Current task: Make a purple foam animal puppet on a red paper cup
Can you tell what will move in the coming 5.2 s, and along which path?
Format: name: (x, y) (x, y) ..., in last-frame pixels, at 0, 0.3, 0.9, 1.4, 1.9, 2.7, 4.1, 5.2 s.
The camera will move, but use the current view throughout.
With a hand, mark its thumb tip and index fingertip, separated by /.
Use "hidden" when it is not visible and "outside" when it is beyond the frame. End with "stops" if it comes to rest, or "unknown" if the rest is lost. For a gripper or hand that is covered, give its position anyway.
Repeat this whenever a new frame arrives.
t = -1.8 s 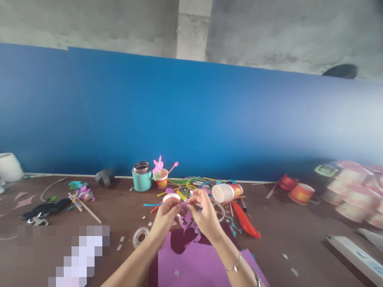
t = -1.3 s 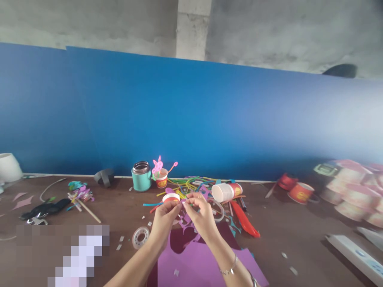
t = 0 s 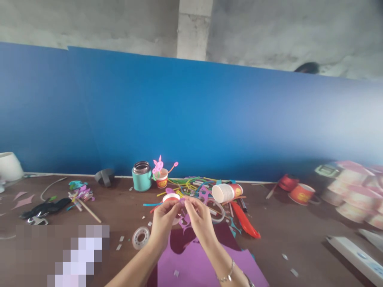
left hand: (183, 203)/(183, 204) (186, 206)/(185, 204) (185, 203)/(183, 210) (183, 204)/(183, 210) (181, 208)/(183, 213) (181, 208)/(184, 212) (183, 210)/(185, 214) (179, 206)/(181, 209)
right hand: (186, 201)/(181, 202) (186, 202)/(187, 209) (187, 203)/(187, 210) (189, 202)/(187, 205) (186, 205)/(183, 212) (188, 206)/(186, 216) (190, 207)/(186, 216) (191, 215)/(192, 220)

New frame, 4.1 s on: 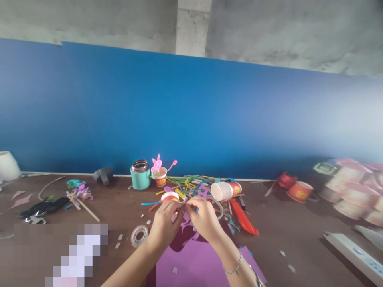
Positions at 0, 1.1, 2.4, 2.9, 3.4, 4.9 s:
red paper cup puppet with purple foam face: (170, 200) (170, 201) (173, 204) (177, 207) stops
small purple foam paw: (183, 204) (180, 201) (196, 201) (192, 196) (189, 205) (186, 201)
left hand: (182, 208)/(183, 213) (178, 204)/(180, 208) (180, 204)/(180, 191) (177, 211)/(179, 194) (184, 215)/(188, 211) (184, 208)/(185, 214)
right hand: (188, 205)/(185, 214) (190, 213)/(191, 219) (194, 200)/(196, 202) (192, 195)/(194, 200) (190, 205)/(192, 208) (186, 200)/(188, 209)

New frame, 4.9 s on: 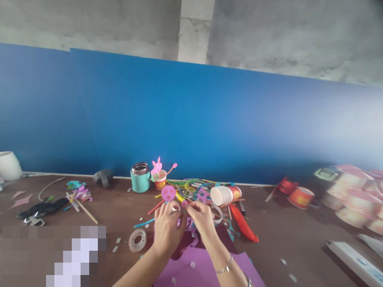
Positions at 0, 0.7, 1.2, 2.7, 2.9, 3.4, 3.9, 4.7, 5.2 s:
red paper cup puppet with purple foam face: (174, 213) (175, 213) (175, 213) (174, 211) (174, 211) (174, 212) (175, 214) (173, 213) (188, 204)
small purple foam paw: (185, 205) (186, 205) (186, 205) (189, 204) (187, 204) (187, 204) (189, 205) (193, 197) (215, 200)
left hand: (183, 212)/(184, 218) (185, 214)/(186, 216) (184, 212)/(184, 215) (182, 210)/(182, 215) (183, 211)/(183, 215) (183, 212)/(184, 215) (185, 214)/(184, 218) (174, 211)/(176, 205) (172, 207)/(172, 208)
right hand: (185, 204)/(187, 212) (184, 204)/(186, 213) (184, 204)/(183, 210) (191, 204)/(193, 208) (187, 204)/(189, 209) (186, 204)/(186, 206) (187, 205)/(188, 213) (184, 217)/(184, 199) (185, 212)/(184, 202)

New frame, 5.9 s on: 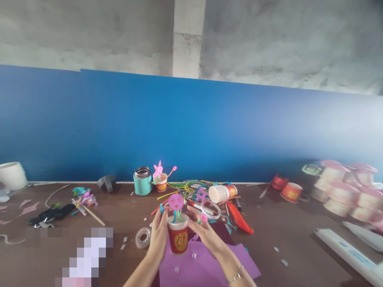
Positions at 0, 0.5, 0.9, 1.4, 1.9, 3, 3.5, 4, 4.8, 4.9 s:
red paper cup puppet with purple foam face: (178, 235) (170, 242) (174, 248) (177, 250) (182, 253) (182, 251) (184, 253) (185, 249) (180, 250) (179, 250)
left hand: (168, 210)/(171, 208) (170, 210)/(171, 208) (178, 215)/(178, 216) (179, 216)/(179, 218) (183, 219)/(182, 222) (181, 218)/(179, 221) (185, 220)/(182, 222) (179, 216)/(180, 210) unknown
right hand: (190, 219)/(188, 208) (193, 214)/(191, 215) (189, 215)/(187, 214) (190, 215)/(188, 218) (192, 214)/(190, 219) (192, 213)/(190, 214) (193, 214)/(191, 218) (194, 212)/(190, 207) (187, 226)/(187, 203) (186, 227)/(187, 203)

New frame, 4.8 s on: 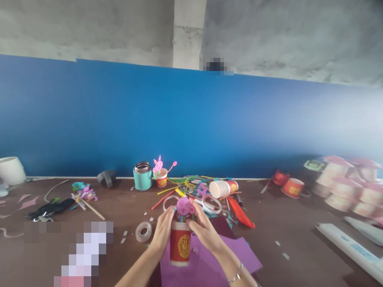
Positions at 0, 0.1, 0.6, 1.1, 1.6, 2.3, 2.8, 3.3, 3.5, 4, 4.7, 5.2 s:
red paper cup puppet with purple foam face: (181, 243) (180, 243) (175, 234) (184, 222) (196, 212) (200, 210) (199, 225) (203, 236) stops
small purple foam paw: hidden hidden (191, 205) (205, 199) (212, 193) (217, 194) (208, 201) (210, 208) stops
thin white tape roll: (212, 205) (212, 205) (212, 205) (212, 205) (212, 205) (212, 205) (212, 205) (208, 207) (210, 205) (204, 199) stops
right hand: (188, 220)/(188, 197) (187, 220)/(188, 198) (189, 215)/(185, 204) (189, 216)/(189, 206) (201, 204)/(198, 202) (200, 204)/(199, 200) (194, 220)/(194, 219) (211, 213)/(205, 207) (212, 209)/(207, 209) (204, 209)/(197, 206) (203, 209)/(195, 205) (201, 207)/(194, 206)

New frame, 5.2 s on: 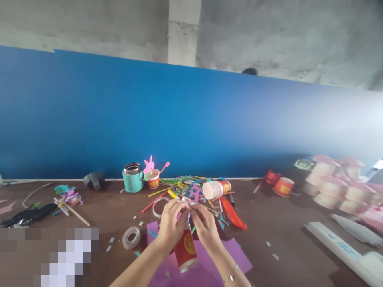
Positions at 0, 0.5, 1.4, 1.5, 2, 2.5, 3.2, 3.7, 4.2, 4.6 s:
thin white tape roll: (193, 203) (206, 203) (213, 211) stops
left hand: (188, 209)/(189, 215) (183, 199)/(185, 203) (180, 197)/(188, 194) (183, 200)/(190, 195) (188, 206)/(186, 214) (187, 206)/(189, 210) (188, 211)/(191, 217) (189, 208)/(189, 213) (190, 208)/(190, 216) (186, 208)/(188, 211)
right hand: (192, 210)/(185, 210) (203, 207)/(198, 206) (191, 213)/(191, 210) (191, 213)/(191, 210) (196, 212)/(193, 209) (195, 208)/(193, 211) (194, 208)/(191, 213) (197, 207)/(194, 212) (195, 208)/(191, 215) (193, 209)/(191, 214)

